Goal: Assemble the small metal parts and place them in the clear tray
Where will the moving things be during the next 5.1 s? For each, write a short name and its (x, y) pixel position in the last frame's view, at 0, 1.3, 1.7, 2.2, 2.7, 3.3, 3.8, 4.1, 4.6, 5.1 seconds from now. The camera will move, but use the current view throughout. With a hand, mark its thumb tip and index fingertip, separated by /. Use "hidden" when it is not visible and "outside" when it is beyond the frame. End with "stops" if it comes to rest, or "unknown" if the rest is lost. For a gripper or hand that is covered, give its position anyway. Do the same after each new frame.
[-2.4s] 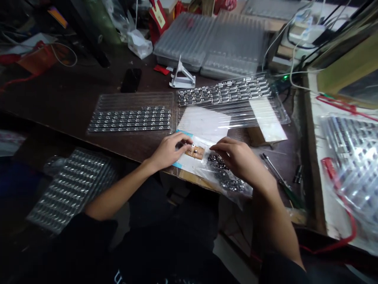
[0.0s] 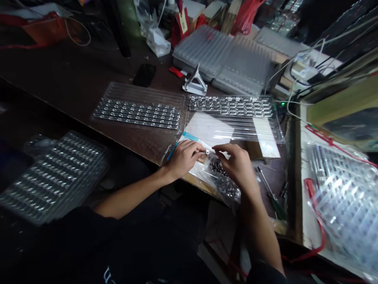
small shiny metal part: (207, 152) (175, 107) hidden hidden hidden hidden hidden hidden hidden hidden
small shiny metal part: hidden hidden hidden (225, 111) (200, 153) (196, 148) (200, 150) (207, 154) (207, 156) (201, 153)
left hand: (203, 153)/(202, 153) (175, 106)/(175, 106) (193, 109)/(195, 109) (225, 114)/(225, 112) (198, 153)/(198, 152) (194, 149)/(194, 149) (197, 152)/(197, 150) (205, 156)/(205, 154) (203, 156)/(203, 156) (199, 154)/(200, 149)
right hand: (218, 152)/(210, 150) (221, 158)/(214, 158) (218, 166)/(216, 170) (221, 162)/(215, 163) (219, 155)/(211, 154) (203, 155)/(199, 154) (209, 159)/(206, 158) (212, 167)/(210, 166) (212, 166)/(212, 167) (211, 158)/(204, 158)

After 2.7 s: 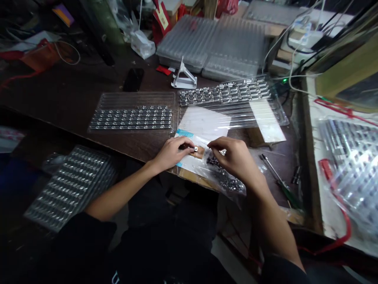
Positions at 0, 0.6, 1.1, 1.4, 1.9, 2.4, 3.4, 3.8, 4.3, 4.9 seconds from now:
small shiny metal part: (196, 148) (190, 144) (194, 146) (203, 149) (203, 150) (194, 149) (168, 105) (166, 105) (165, 105) hidden
left hand: (193, 149)/(194, 148) (188, 145)/(189, 146) (192, 148)/(192, 146) (201, 151)/(201, 149) (200, 152)/(199, 151) (193, 150)/(192, 144) (166, 107)/(169, 105) (164, 105)/(167, 104) (164, 104)/(166, 104) (228, 102)/(227, 100)
right hand: (215, 148)/(206, 148) (199, 150)/(195, 150) (206, 154)/(204, 153) (210, 161)/(209, 160) (210, 160)/(211, 161) (206, 152)/(201, 153) (199, 151)/(193, 152) (198, 153)/(192, 153) (210, 158)/(207, 159) (211, 145)/(205, 147)

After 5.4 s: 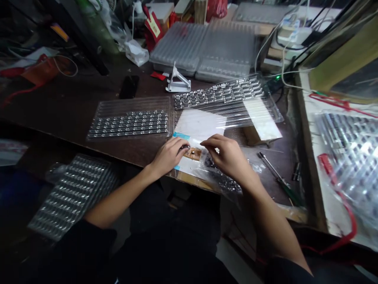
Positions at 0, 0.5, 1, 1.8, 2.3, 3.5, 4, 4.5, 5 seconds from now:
small shiny metal part: (189, 147) (192, 152) (183, 150) (199, 151) (197, 149) (164, 110) hidden hidden hidden
small shiny metal part: hidden hidden hidden hidden hidden hidden hidden (229, 99) (192, 150)
left hand: (188, 147)/(190, 146) (191, 153)/(192, 152) (182, 152)/(183, 149) (197, 153)/(196, 152) (193, 150)/(193, 150) (160, 110)/(163, 108) (170, 104)/(172, 103) (229, 101)/(229, 99) (188, 150)/(188, 150)
right hand: (208, 146)/(199, 145) (205, 149)/(198, 149) (191, 154)/(188, 154) (212, 160)/(209, 161) (205, 148)/(201, 150) (218, 159)/(217, 161) (217, 157)/(216, 161) (215, 157)/(213, 163) (210, 151)/(200, 151)

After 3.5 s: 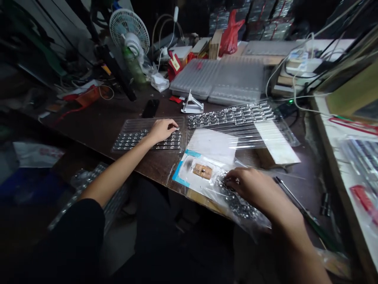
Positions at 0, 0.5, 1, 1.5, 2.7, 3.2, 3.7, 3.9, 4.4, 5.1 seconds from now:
small shiny metal part: hidden hidden (239, 122) (202, 168) (196, 163) (196, 163) (195, 163) (195, 164) (200, 168) (200, 168)
left hand: (175, 128)/(177, 127) (184, 124)/(185, 123) (239, 123)/(239, 122) (198, 168)/(199, 168) (193, 162)/(195, 162) (193, 163)/(194, 162) (193, 163)/(194, 162) (192, 163)/(194, 162) (198, 167)/(198, 166) (197, 166)/(197, 167)
right hand: (229, 180)/(228, 182) (228, 178)/(227, 182) (225, 178)/(224, 183) (221, 171)/(210, 170) (202, 174)/(199, 172) (203, 175)/(198, 173) (203, 174)/(196, 174) (198, 173)/(196, 169) (208, 164)/(206, 164) (205, 170)/(202, 170)

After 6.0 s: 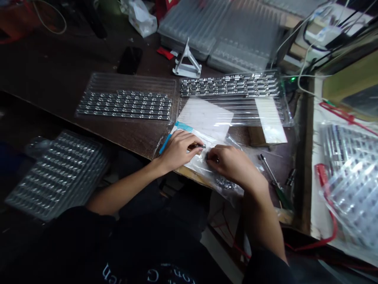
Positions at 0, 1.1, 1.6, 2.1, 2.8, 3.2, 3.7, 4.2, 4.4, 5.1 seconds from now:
small shiny metal part: (204, 146) (185, 124) (167, 92) (159, 94) hidden hidden hidden hidden hidden hidden
small shiny metal part: hidden hidden hidden hidden (253, 90) (196, 142) (194, 145) (185, 143) (185, 141) (203, 144)
left hand: (203, 149)/(201, 147) (182, 124)/(183, 122) (163, 92)/(166, 92) (157, 91)/(157, 91) (248, 94)/(250, 92) (192, 142)/(193, 141) (192, 145)/(194, 145) (183, 144)/(184, 141) (183, 142)/(184, 140) (203, 146)/(201, 144)
right hand: (211, 159)/(209, 161) (194, 147)/(189, 149) (196, 149)/(188, 151) (224, 160)/(221, 160) (220, 154)/(214, 156) (218, 147)/(212, 147) (205, 146)/(200, 145) (192, 150)/(188, 149) (194, 149)/(190, 148) (215, 158)/(213, 155)

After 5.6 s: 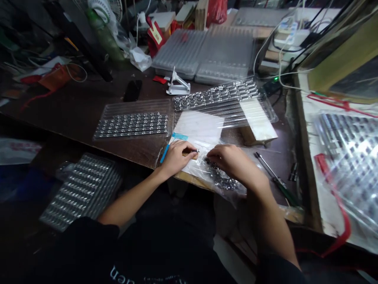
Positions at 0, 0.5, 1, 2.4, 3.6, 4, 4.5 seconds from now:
small shiny metal part: (198, 151) (197, 150) (192, 146) (165, 112) hidden hidden hidden
small shiny metal part: hidden hidden hidden hidden (193, 137) (190, 148) (189, 152)
left hand: (196, 151)/(195, 151) (197, 151)/(193, 152) (190, 146)/(189, 145) (165, 112)/(166, 111) (192, 137)/(194, 136) (190, 149)/(190, 150) (189, 151)/(190, 151)
right hand: (211, 157)/(208, 160) (209, 153)/(206, 157) (200, 147)/(196, 148) unknown

